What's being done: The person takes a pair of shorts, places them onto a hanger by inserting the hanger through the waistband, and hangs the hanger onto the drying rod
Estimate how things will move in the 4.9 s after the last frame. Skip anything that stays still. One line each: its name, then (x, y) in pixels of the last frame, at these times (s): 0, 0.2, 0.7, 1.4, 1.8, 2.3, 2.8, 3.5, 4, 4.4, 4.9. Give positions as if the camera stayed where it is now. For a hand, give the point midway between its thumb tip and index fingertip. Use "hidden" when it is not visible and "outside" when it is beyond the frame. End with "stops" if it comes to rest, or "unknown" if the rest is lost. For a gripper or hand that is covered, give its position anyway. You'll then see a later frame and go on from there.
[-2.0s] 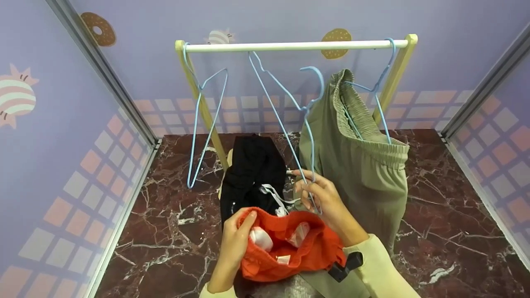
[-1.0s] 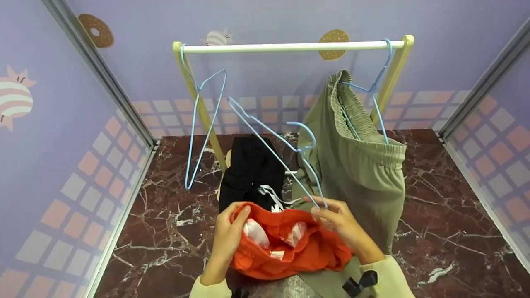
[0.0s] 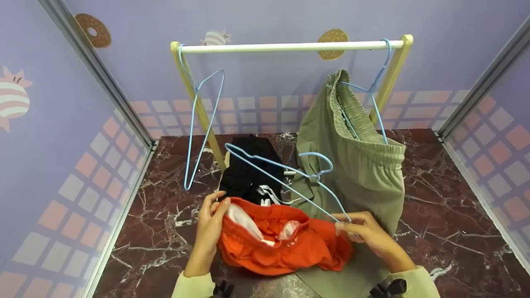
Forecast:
light blue wire hanger: (296, 181) (298, 190) (301, 209) (300, 218) (300, 219) (296, 221) (294, 224) (291, 226) (285, 228) (275, 230) (274, 230)
left hand: (225, 193) (219, 191) (214, 191) (220, 193) (227, 195) (229, 201) (232, 207) (252, 223) (267, 226) (278, 229) (276, 224)
right hand: (330, 218) (334, 224) (342, 234) (346, 239) (348, 241) (345, 241) (344, 243) (340, 245) (336, 246) (329, 247) (328, 246)

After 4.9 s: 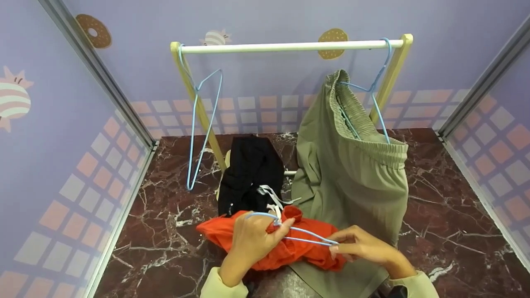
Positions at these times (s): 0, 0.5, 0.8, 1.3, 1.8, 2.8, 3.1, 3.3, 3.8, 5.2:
light blue wire hanger: (274, 229) (272, 223) (271, 223) (274, 226) (274, 226) (263, 221) (260, 219) (258, 218) (257, 218) (261, 221)
left hand: (277, 224) (264, 213) (261, 214) (264, 218) (263, 217) (252, 216) (247, 213) (246, 212) (246, 211) (253, 214)
right hand: (328, 246) (334, 234) (322, 226) (308, 207) (301, 210) (317, 213) (330, 209) (337, 207) (352, 206) (346, 204)

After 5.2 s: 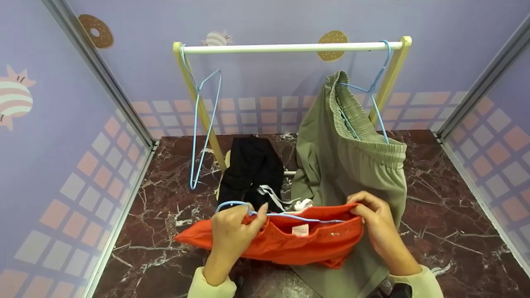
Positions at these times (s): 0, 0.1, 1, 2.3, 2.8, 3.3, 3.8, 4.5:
orange shorts: (280, 239) (280, 239) (276, 241) (275, 244) (278, 244) (282, 240) (286, 240) (291, 239)
light blue wire hanger: (262, 219) (263, 220) (271, 225) (270, 224) (278, 222) (288, 217) (293, 213) (302, 208)
left hand: (253, 213) (254, 213) (268, 216) (266, 215) (265, 220) (257, 223) (254, 221) (243, 218)
right hand: (346, 203) (344, 203) (315, 204) (304, 228) (315, 224) (328, 215) (333, 212) (343, 209)

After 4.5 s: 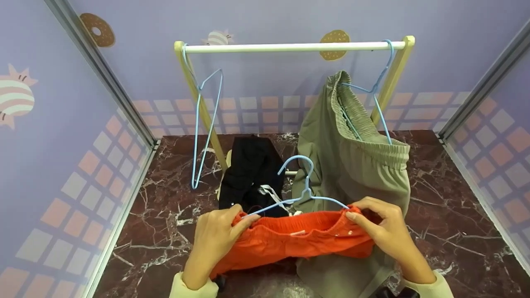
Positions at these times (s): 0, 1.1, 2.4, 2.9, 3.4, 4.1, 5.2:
orange shorts: (292, 239) (294, 235) (298, 228) (301, 230) (301, 239) (305, 234) (322, 225)
light blue wire hanger: (303, 209) (297, 198) (288, 188) (291, 190) (300, 201) (308, 203) (348, 182)
left hand: (244, 219) (234, 212) (228, 209) (229, 209) (232, 212) (241, 200) (239, 200)
right hand: (344, 209) (360, 209) (394, 203) (386, 204) (354, 230) (366, 223) (400, 215)

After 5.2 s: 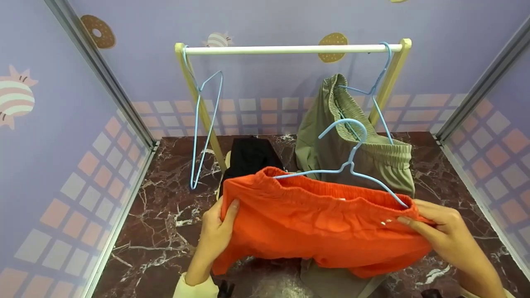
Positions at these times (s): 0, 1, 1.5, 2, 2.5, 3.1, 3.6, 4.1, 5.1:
orange shorts: (319, 225) (330, 194) (330, 183) (332, 164) (325, 161) (315, 158) (312, 155) (308, 153) (313, 159)
light blue wire hanger: (344, 182) (369, 147) (359, 134) (359, 113) (349, 110) (334, 106) (326, 103) (319, 103) (318, 107)
black shorts with white drawstring: (252, 164) (252, 164) (252, 164) (252, 164) (252, 164) (246, 207) (239, 212) (229, 216) (231, 210)
left hand: (237, 200) (247, 214) (256, 210) (251, 216) (245, 221) (244, 228) (249, 225) (249, 223) (243, 211)
right hand: (395, 214) (409, 203) (393, 197) (382, 179) (369, 171) (356, 163) (348, 156) (343, 154) (341, 157)

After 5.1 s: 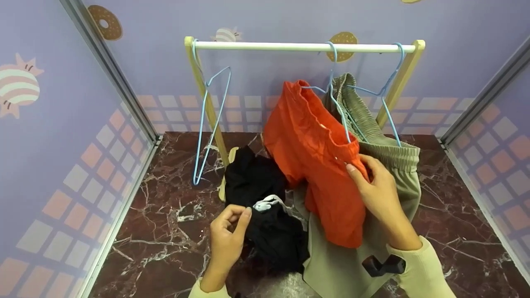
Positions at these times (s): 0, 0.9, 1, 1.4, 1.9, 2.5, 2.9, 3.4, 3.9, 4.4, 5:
black shorts with white drawstring: (265, 211) (266, 212) (266, 212) (268, 212) (269, 209) (268, 209) (269, 210) (275, 213) (277, 218) (280, 221) (282, 224)
left hand: (247, 209) (254, 208) (255, 208) (263, 207) (281, 207) (293, 217) (291, 216) (267, 212) (274, 211) (274, 221) (272, 226)
right hand: (348, 158) (343, 175) (335, 180) (299, 206) (288, 209) (287, 203) (294, 199) (302, 193) (302, 194) (312, 192) (318, 189)

